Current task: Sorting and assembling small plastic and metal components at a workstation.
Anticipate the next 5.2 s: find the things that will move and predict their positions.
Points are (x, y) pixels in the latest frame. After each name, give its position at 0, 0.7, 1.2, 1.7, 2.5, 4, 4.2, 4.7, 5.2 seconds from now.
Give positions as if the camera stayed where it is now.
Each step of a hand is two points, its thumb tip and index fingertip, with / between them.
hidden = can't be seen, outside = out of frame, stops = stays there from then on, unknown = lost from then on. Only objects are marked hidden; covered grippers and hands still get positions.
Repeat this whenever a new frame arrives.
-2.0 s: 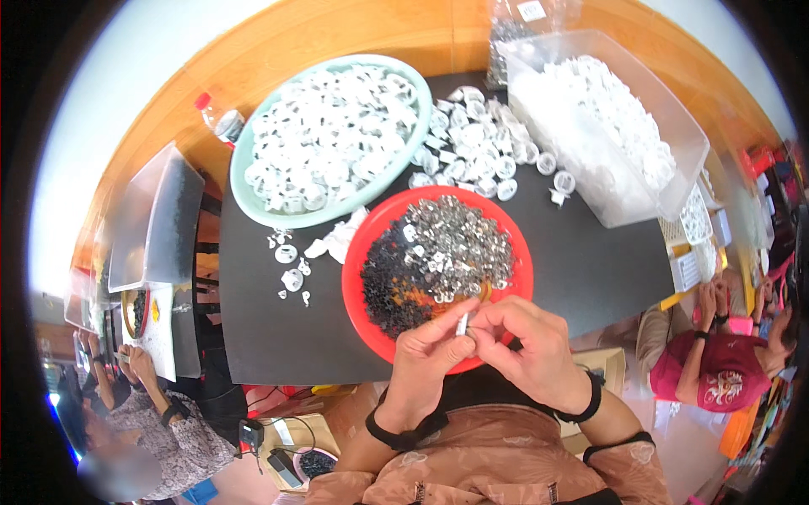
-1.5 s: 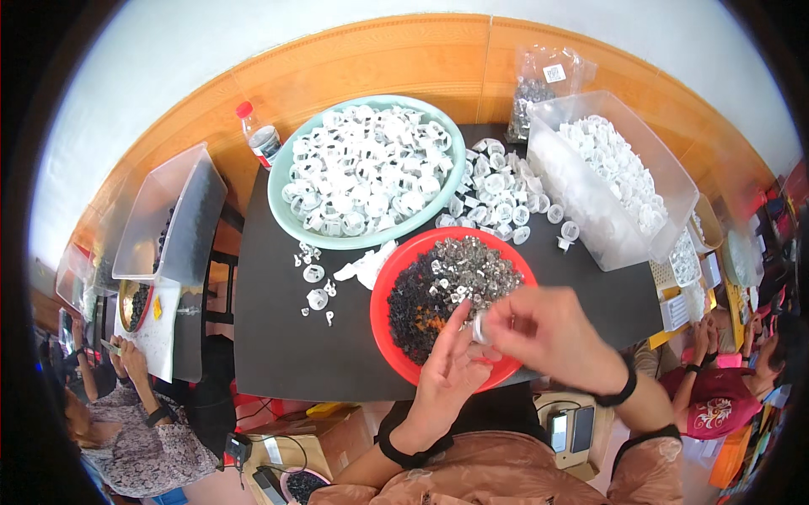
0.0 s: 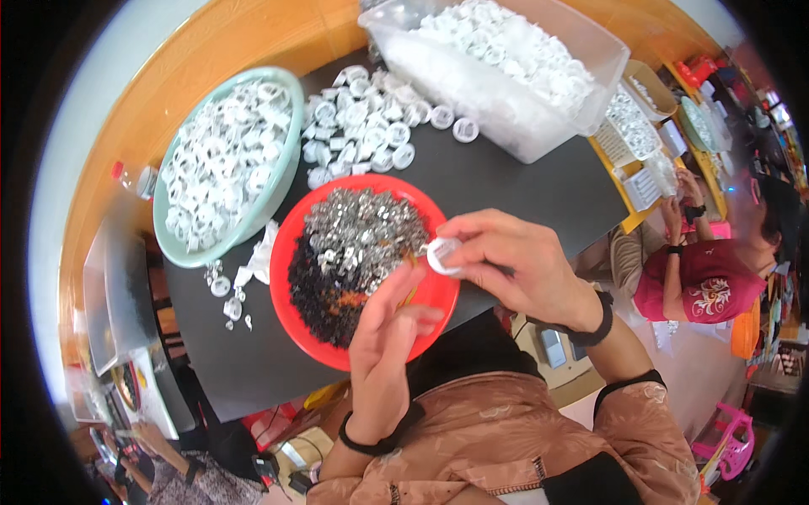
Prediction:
white round plastic cap: (442, 255) (378, 306) (370, 348) (380, 391) (349, 316) (319, 308) (325, 307) (353, 297) (346, 300)
left hand: (412, 319)/(408, 276) (384, 324)/(361, 277) (351, 346)/(350, 314) (360, 388)/(345, 341) (337, 322)/(336, 295) (323, 341)/(294, 288) (336, 349)/(302, 290) (345, 328)/(327, 277) (325, 310)/(324, 272)
right hand: (462, 270)/(457, 256) (448, 305)/(440, 280) (470, 247)/(475, 237) (465, 238)/(477, 232) (469, 249)/(476, 242) (444, 262)/(450, 255) stops

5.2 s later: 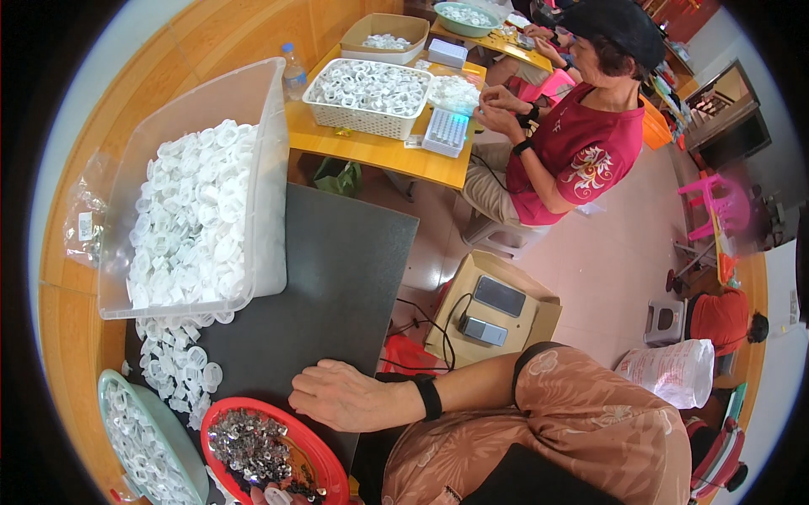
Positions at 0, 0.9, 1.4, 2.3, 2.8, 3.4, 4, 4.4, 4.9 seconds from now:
white round plastic cap: (278, 497) outside outside outside outside outside outside outside (316, 502)
small metal clip: hidden hidden hidden hidden hidden (319, 460) (319, 460) (316, 470) (313, 484)
left hand: outside/(255, 485) outside/(270, 503) outside/(275, 503) outside outside/(264, 501) outside outside/(271, 502) outside/(289, 504) (305, 500)/(306, 486)
right hand: (312, 413)/(312, 407) (311, 401)/(307, 396) (248, 378)/(231, 368) (287, 448)/(281, 452) (303, 453)/(286, 454) (326, 442)/(311, 442) (324, 440)/(317, 438) (329, 451)/(323, 451) (303, 492)/(295, 493)

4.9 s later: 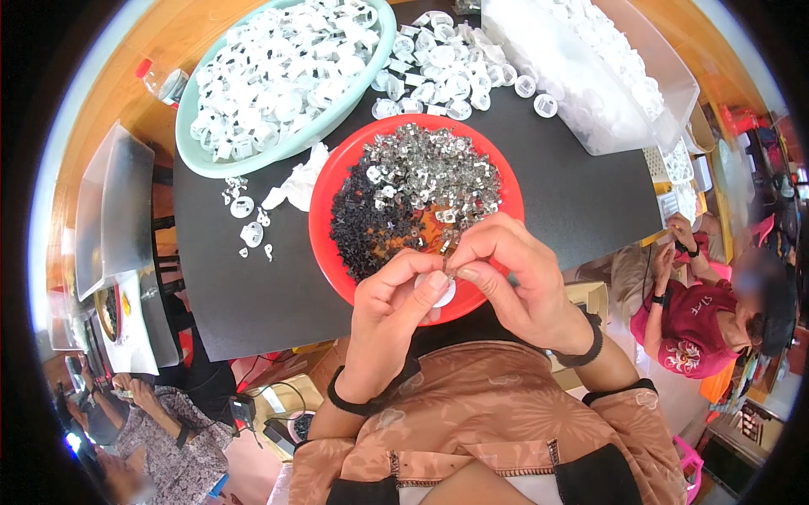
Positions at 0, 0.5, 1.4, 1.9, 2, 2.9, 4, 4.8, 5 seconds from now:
white round plastic cap: (436, 289) (409, 279) (430, 263) (423, 258) (420, 255) (366, 258) (391, 263) (421, 276) (405, 264)
small metal clip: (450, 271) (434, 266) (432, 263) (431, 262) (427, 258) hidden hidden hidden hidden
left hand: (438, 276)/(446, 266) (424, 270)/(423, 267) (439, 282)/(395, 218) (416, 268)/(407, 226) (409, 265)/(416, 234) (348, 266)/(359, 230) (398, 267)/(398, 245) (421, 264)/(431, 254) (409, 259)/(418, 246)
right hand: (464, 266)/(460, 258) (461, 269)/(459, 256) (459, 282)/(448, 266) (445, 263)/(442, 253) (443, 258)/(440, 251) (441, 270)/(430, 265) (453, 255)/(453, 244) stops

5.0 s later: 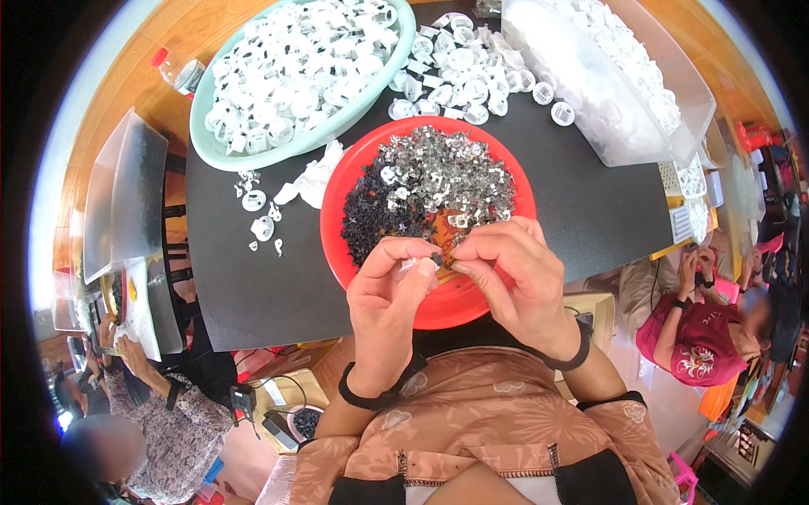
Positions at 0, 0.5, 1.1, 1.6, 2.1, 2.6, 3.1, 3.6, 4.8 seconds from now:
white round plastic cap: (415, 268) (425, 277) (411, 275) (438, 257) (440, 263) (437, 256) (454, 263) (428, 252) (408, 251)
left hand: (419, 263)/(429, 251) (430, 270)/(441, 255) (433, 276)/(433, 267) (420, 263)/(437, 231) (424, 276)/(434, 237) (428, 273)/(429, 231) (450, 281)/(453, 243) (429, 271)/(426, 229) (397, 265)/(391, 230)
right hand: (466, 264)/(466, 252) (472, 274)/(450, 255) (467, 279)/(466, 265) (467, 273)/(476, 261) (461, 275)/(468, 261) (459, 271)/(466, 259) (468, 270)/(469, 254) (446, 269)/(454, 255) (445, 276)/(455, 265)

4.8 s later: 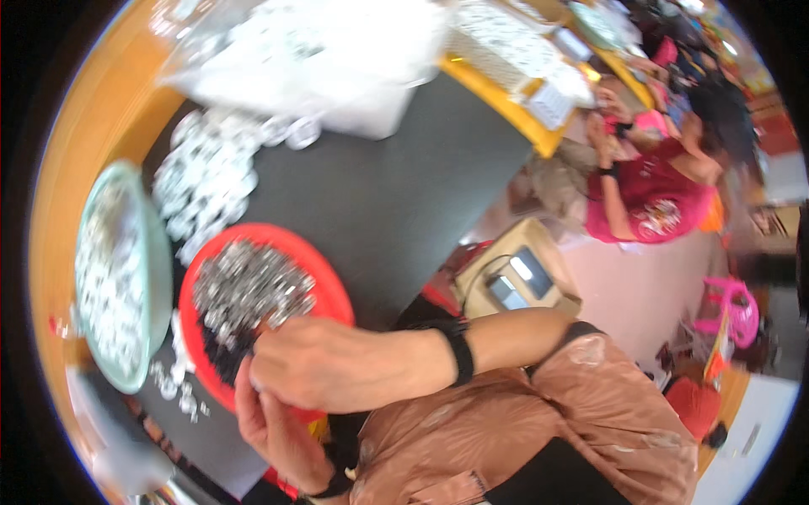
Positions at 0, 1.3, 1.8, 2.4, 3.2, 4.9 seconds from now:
white round plastic cap: (257, 376) (308, 332) (309, 332) (307, 341) (302, 349) (285, 342)
left hand: (266, 384)/(250, 355) (296, 350)/(292, 311) (302, 356)/(292, 313) (314, 355)/(293, 321) (302, 367)/(285, 328) (284, 352)/(275, 321)
right hand: (284, 387)/(283, 375) (337, 331)/(336, 315) (331, 332)/(324, 327) (330, 348)/(324, 332) (328, 359)/(323, 344) (303, 353)/(313, 341)

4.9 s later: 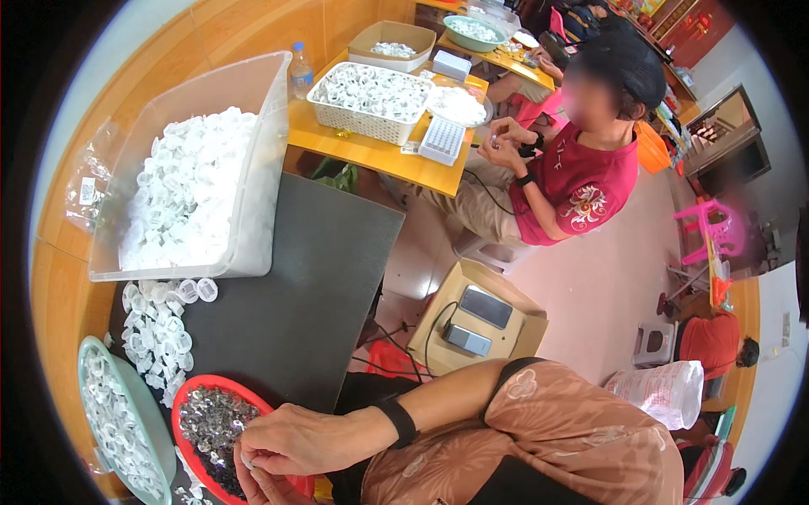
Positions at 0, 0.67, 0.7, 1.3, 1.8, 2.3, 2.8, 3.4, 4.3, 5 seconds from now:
white round plastic cap: (247, 460) (209, 497) (195, 502) hidden hidden hidden hidden hidden hidden hidden
left hand: (249, 467)/(240, 444) outside/(193, 489) outside/(180, 494) outside outside outside outside outside outside outside
right hand: (258, 465)/(262, 455) (288, 357)/(284, 351) (287, 358)/(284, 352) (286, 355)/(284, 349) (283, 360)/(282, 354) (279, 357)/(280, 349) (275, 354)/(275, 347) (274, 355)/(279, 348) (286, 341)/(285, 336) (238, 288)/(221, 282)

